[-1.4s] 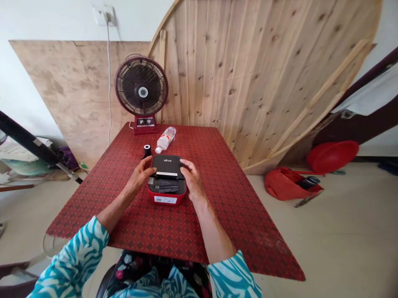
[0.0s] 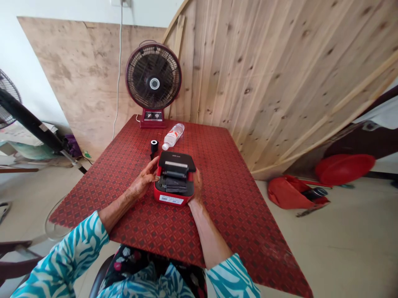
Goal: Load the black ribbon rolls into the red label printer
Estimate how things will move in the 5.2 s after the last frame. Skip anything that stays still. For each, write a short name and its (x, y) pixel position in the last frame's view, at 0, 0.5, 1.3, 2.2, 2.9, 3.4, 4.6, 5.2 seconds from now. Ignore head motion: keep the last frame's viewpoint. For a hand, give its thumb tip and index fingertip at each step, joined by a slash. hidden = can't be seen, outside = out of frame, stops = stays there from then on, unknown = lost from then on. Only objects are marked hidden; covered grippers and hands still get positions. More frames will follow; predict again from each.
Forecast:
black ribbon roll with white core: (173, 171) (173, 171) (175, 170) (173, 168) (134, 143) (144, 145) (149, 145) (149, 145)
black ribbon roll with white core: (154, 146) (154, 146) (154, 146) (154, 146) (154, 146) (154, 146) (174, 164) (172, 168)
left hand: (157, 179)/(161, 157) (157, 178)/(162, 158) (177, 164)/(180, 165) (176, 171)/(182, 166) (138, 142)/(137, 138) (149, 144)/(144, 142) (174, 172)/(177, 162) (175, 173)/(178, 171)

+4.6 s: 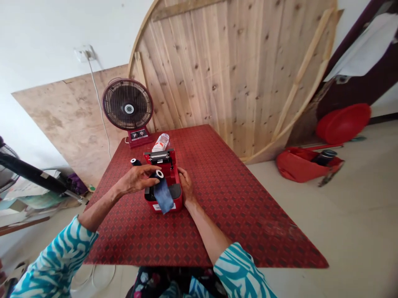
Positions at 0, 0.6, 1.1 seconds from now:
black ribbon roll with white core: (158, 175) (163, 178) (166, 182)
left hand: (159, 181)/(161, 171) (167, 182)/(170, 179) (164, 186)/(167, 187)

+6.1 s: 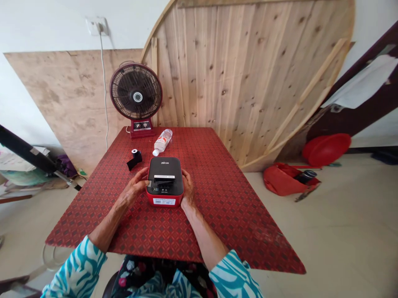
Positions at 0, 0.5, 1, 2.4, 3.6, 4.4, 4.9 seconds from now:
black ribbon roll with white core: (136, 155) (136, 155) (136, 155) hidden (135, 154) (162, 170) (163, 175)
black ribbon roll with white core: hidden (166, 175) (166, 175) (139, 147) (145, 151) stops
left hand: (150, 182)/(151, 167) (149, 180)/(151, 167) (169, 175)/(174, 175) (142, 147)/(140, 142) (137, 154)/(136, 152) (167, 174)/(168, 172) (168, 173)/(170, 171)

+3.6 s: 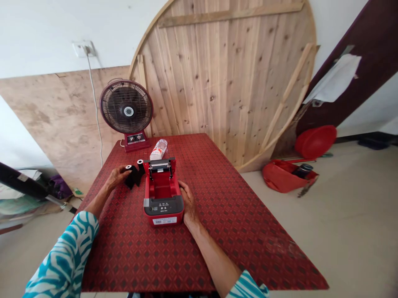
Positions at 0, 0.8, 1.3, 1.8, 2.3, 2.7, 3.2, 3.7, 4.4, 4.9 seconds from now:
black ribbon roll with white core: (131, 171) (160, 186) (162, 192) stops
left hand: (133, 170)/(131, 168) (165, 190)/(166, 186) (166, 189)/(167, 186) (166, 200)/(168, 200) (165, 218)/(169, 213) (161, 219)/(168, 213) (160, 219)/(168, 214) (146, 194)/(144, 182) (150, 192)/(146, 177) (147, 203)/(147, 180)
right hand: (181, 188)/(177, 182) (180, 187)/(175, 180) (180, 188)/(176, 181) (180, 188)/(176, 181) (181, 189)/(176, 181) (179, 181)/(176, 176) (178, 172)/(173, 176) (177, 182)/(173, 178) (178, 182)/(174, 177) (180, 184)/(176, 179)

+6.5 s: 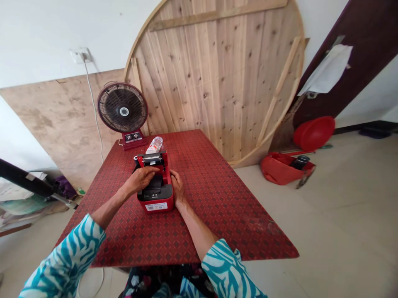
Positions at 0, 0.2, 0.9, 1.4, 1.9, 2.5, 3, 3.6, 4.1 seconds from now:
black ribbon roll with white core: (155, 180) (156, 179) (156, 180) (149, 170) (117, 165) hidden hidden (124, 166) (124, 166)
black ribbon roll with white core: (136, 160) (136, 160) (136, 160) (136, 160) (136, 160) (136, 160) (132, 157) (146, 169) (157, 179)
left hand: (156, 176)/(160, 172) (160, 174)/(165, 173) (159, 184)/(162, 181) (146, 174)/(149, 167) (125, 167)/(121, 165) (134, 160)/(133, 157) (134, 158)/(133, 155) (145, 175)/(148, 168) (158, 183)/(160, 181)

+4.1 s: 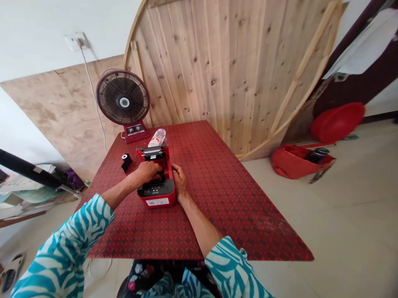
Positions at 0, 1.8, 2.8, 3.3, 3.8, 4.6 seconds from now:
left hand: (159, 178)/(161, 176) (153, 203)/(156, 194) (145, 177)/(145, 164) (142, 183)/(144, 167) stops
right hand: (174, 171)/(170, 165) (174, 154)/(166, 158) (171, 171)/(168, 163) (170, 170)/(169, 162) unknown

